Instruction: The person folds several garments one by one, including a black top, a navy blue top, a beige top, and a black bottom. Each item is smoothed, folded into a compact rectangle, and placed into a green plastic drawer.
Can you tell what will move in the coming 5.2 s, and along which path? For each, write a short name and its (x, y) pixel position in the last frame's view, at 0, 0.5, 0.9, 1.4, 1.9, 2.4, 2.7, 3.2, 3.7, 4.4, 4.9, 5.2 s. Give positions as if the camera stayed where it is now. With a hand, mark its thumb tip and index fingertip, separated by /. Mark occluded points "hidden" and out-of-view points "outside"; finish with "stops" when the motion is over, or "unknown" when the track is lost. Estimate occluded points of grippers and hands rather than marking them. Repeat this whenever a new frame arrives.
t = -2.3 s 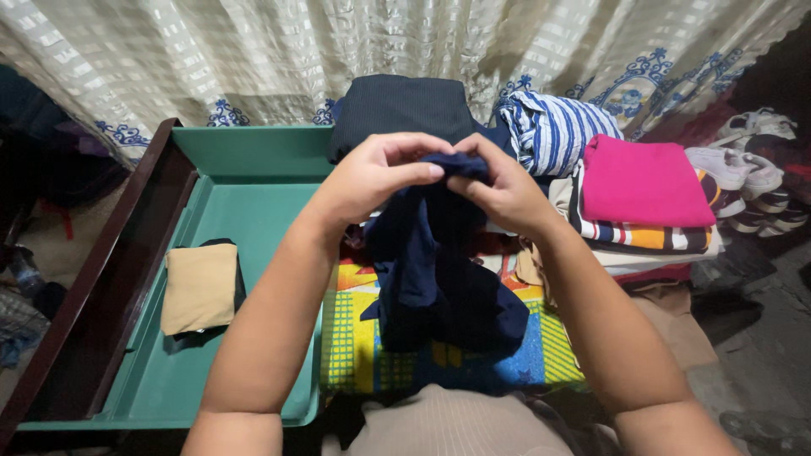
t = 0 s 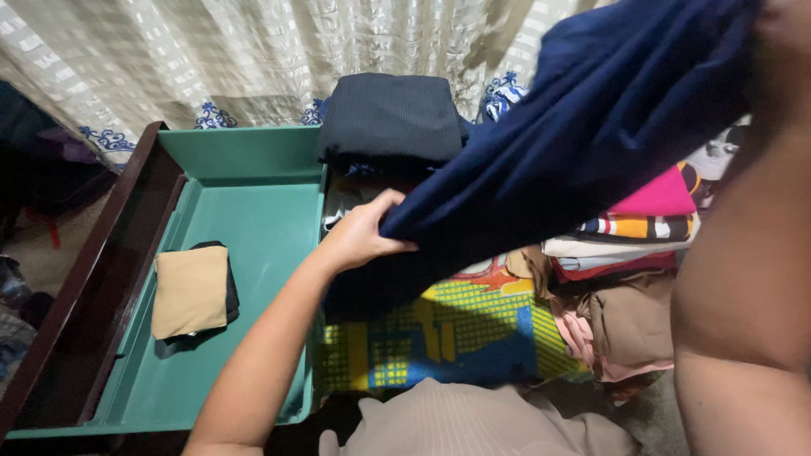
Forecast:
navy blue top: (558, 152) (565, 187) (562, 214) (551, 243) (552, 240) (551, 239) (550, 242) (557, 240) (557, 244) (560, 240) (552, 242) (551, 241)
left hand: (405, 247)/(398, 214) (390, 291)/(391, 264) (374, 285)/(384, 273) (376, 251)/(366, 236) (378, 311)/(363, 294) (344, 285)/(343, 278) (373, 263)/(357, 256) (435, 300)/(443, 281) (411, 291)/(374, 273) (438, 246)/(428, 242) (421, 260)/(388, 258) (416, 264)/(415, 270)

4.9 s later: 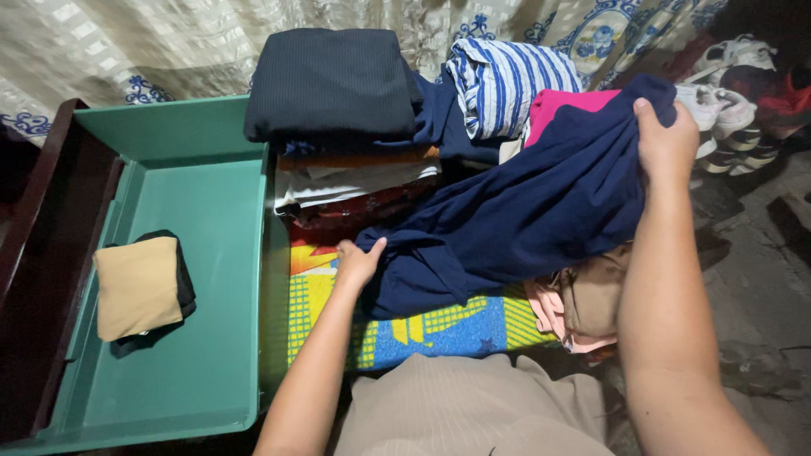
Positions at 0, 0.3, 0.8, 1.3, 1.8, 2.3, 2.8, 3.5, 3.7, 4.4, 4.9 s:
navy blue top: (522, 213) (522, 213) (522, 215) (425, 265) (430, 276) (425, 274) (402, 267) (402, 269) (406, 277) (408, 283) (431, 284)
left hand: (386, 239)/(353, 238) (381, 244)/(383, 249) (363, 244)/(333, 226) (308, 253)/(267, 230) (390, 234)/(343, 227) (377, 261)/(366, 248) (321, 254)/(306, 241) (316, 258)/(292, 244) (310, 264)/(292, 247) (313, 267)/(293, 244) (384, 236)/(365, 241)
right hand: (641, 101)/(653, 105) (641, 103)/(652, 100) (661, 94)/(685, 81) (515, 167)/(535, 149) (479, 200)/(503, 187) (460, 211)/(486, 192) (460, 226)/(492, 203) (467, 268)/(489, 222) (478, 298)/(500, 245) (440, 281)/(442, 250) (448, 234)/(419, 245)

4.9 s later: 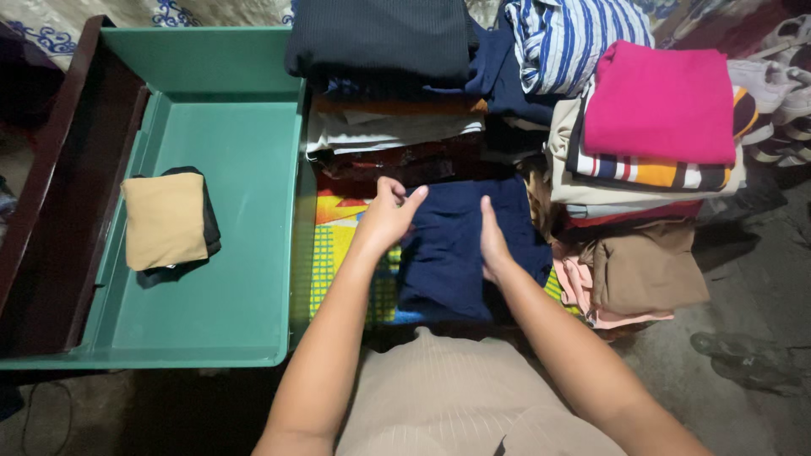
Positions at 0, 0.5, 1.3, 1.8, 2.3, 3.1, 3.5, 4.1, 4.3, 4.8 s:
navy blue top: (463, 250) (465, 248) (464, 247) (467, 249) (464, 249) (451, 246) (455, 245) (457, 242) (454, 244) (437, 243)
left hand: (421, 194)/(397, 198) (428, 213)/(419, 218) (411, 266)/(381, 272) (400, 300)/(386, 304) (410, 268)/(379, 258) (389, 218)/(397, 214) (435, 218)/(431, 190) (438, 227)/(417, 183) (409, 207)/(373, 208) (388, 213)/(365, 197)
right hand: (486, 199)/(451, 208) (473, 212)/(461, 212) (431, 223)/(431, 195) (437, 218)/(439, 192) (443, 213)/(451, 186) (448, 212)/(463, 181) (435, 229)/(441, 195) (430, 240)/(440, 202) (431, 240)/(441, 202) (423, 238)/(436, 197)

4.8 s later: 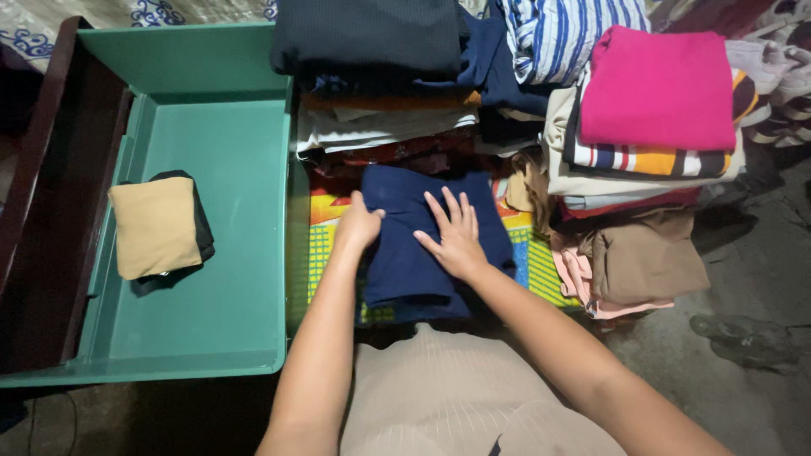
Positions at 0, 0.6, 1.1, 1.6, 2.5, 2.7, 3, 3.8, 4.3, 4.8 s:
navy blue top: (431, 241) (473, 241) (473, 240) (481, 197) (527, 100) (516, 96) (500, 98) (639, 30) (657, 59) (678, 49)
left hand: (381, 211)/(357, 195) (455, 201)/(427, 199) (455, 221)/(450, 203) (453, 180)/(452, 161) (398, 150)/(403, 132) (410, 158)/(430, 151) (433, 159)/(429, 128) (533, 68)/(525, 42) (601, 70)/(563, 56) (662, 65)/outside
right hand: (416, 236)/(428, 194) (516, 187)/(499, 189) (491, 203)/(477, 212) (520, 178)/(490, 169) (604, 94)/(554, 65) (590, 92)/(544, 62) (605, 101)/(557, 62) (768, 38)/(754, 4) (781, 80)/outside outside

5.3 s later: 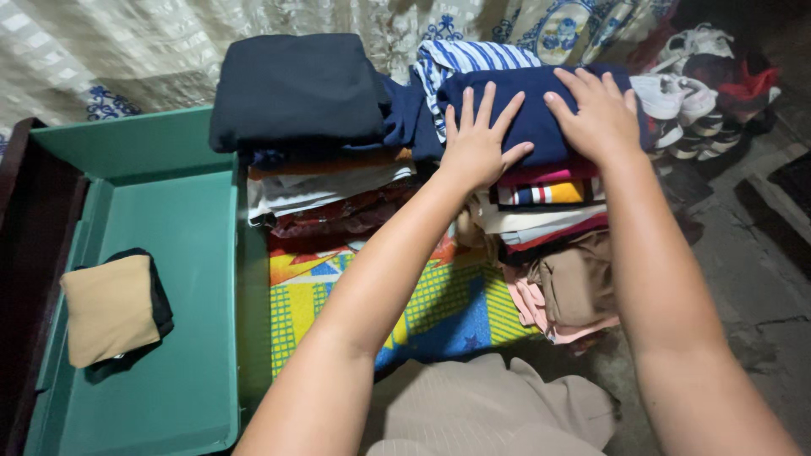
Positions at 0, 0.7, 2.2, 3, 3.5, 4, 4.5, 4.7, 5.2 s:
navy blue top: (542, 111) (496, 149) stops
beige top with white trim: (109, 310) (109, 310) (161, 218) (292, 239) (330, 267) (302, 275) (300, 282) (330, 254) (339, 266)
left hand: (530, 149)/(521, 93) (164, 178)/(131, 179) (188, 171)/(181, 162) (268, 207)/(271, 203) (341, 259)/(315, 233) (301, 186)/(315, 188) (338, 235)/(321, 191) (302, 219)/(306, 196) (281, 246)/(258, 209)
right hand: (547, 100)/(561, 70) (387, 181)/(382, 135) (300, 238)/(299, 197) (381, 182)/(388, 180) (381, 165)/(383, 169) (368, 181)/(369, 180) (364, 176)/(355, 183) (392, 144)/(386, 161) (425, 149)/(429, 151)

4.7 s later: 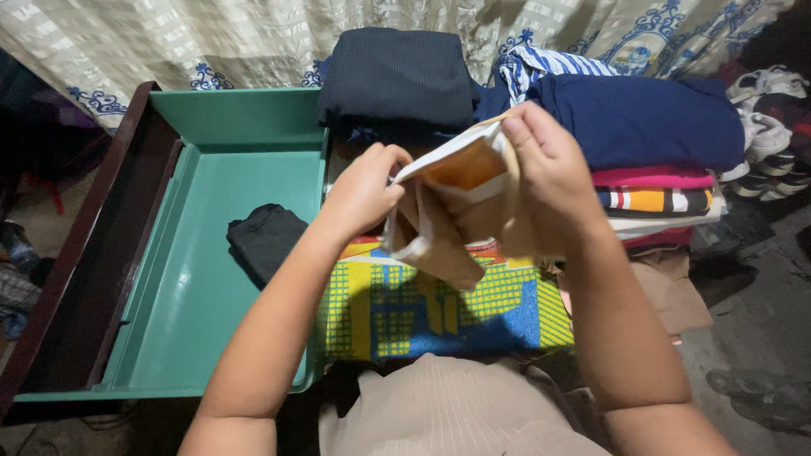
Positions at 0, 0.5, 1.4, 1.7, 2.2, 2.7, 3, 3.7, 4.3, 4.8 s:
beige top with white trim: (459, 203) (454, 219) (430, 196) (418, 200) (431, 191) (428, 191) (429, 194) (439, 193) (430, 209) (424, 209)
left hand: (401, 184)/(407, 164) (377, 207)/(360, 171) (314, 168)/(310, 144) (308, 164)/(310, 141) (284, 126)/(284, 118) (297, 129)/(287, 132) (296, 145)/(293, 148) (263, 149)/(266, 160) (404, 135)/(410, 142) (427, 160)/(434, 137)
right hand: (511, 121)/(498, 137) (530, 133)/(528, 137) (552, 134)/(551, 126) (565, 98)/(566, 97) (561, 151)/(548, 123) (566, 110)/(572, 109) (573, 115)/(575, 111) (607, 131)/(592, 130) (450, 131)/(442, 134) (459, 135)/(447, 128)

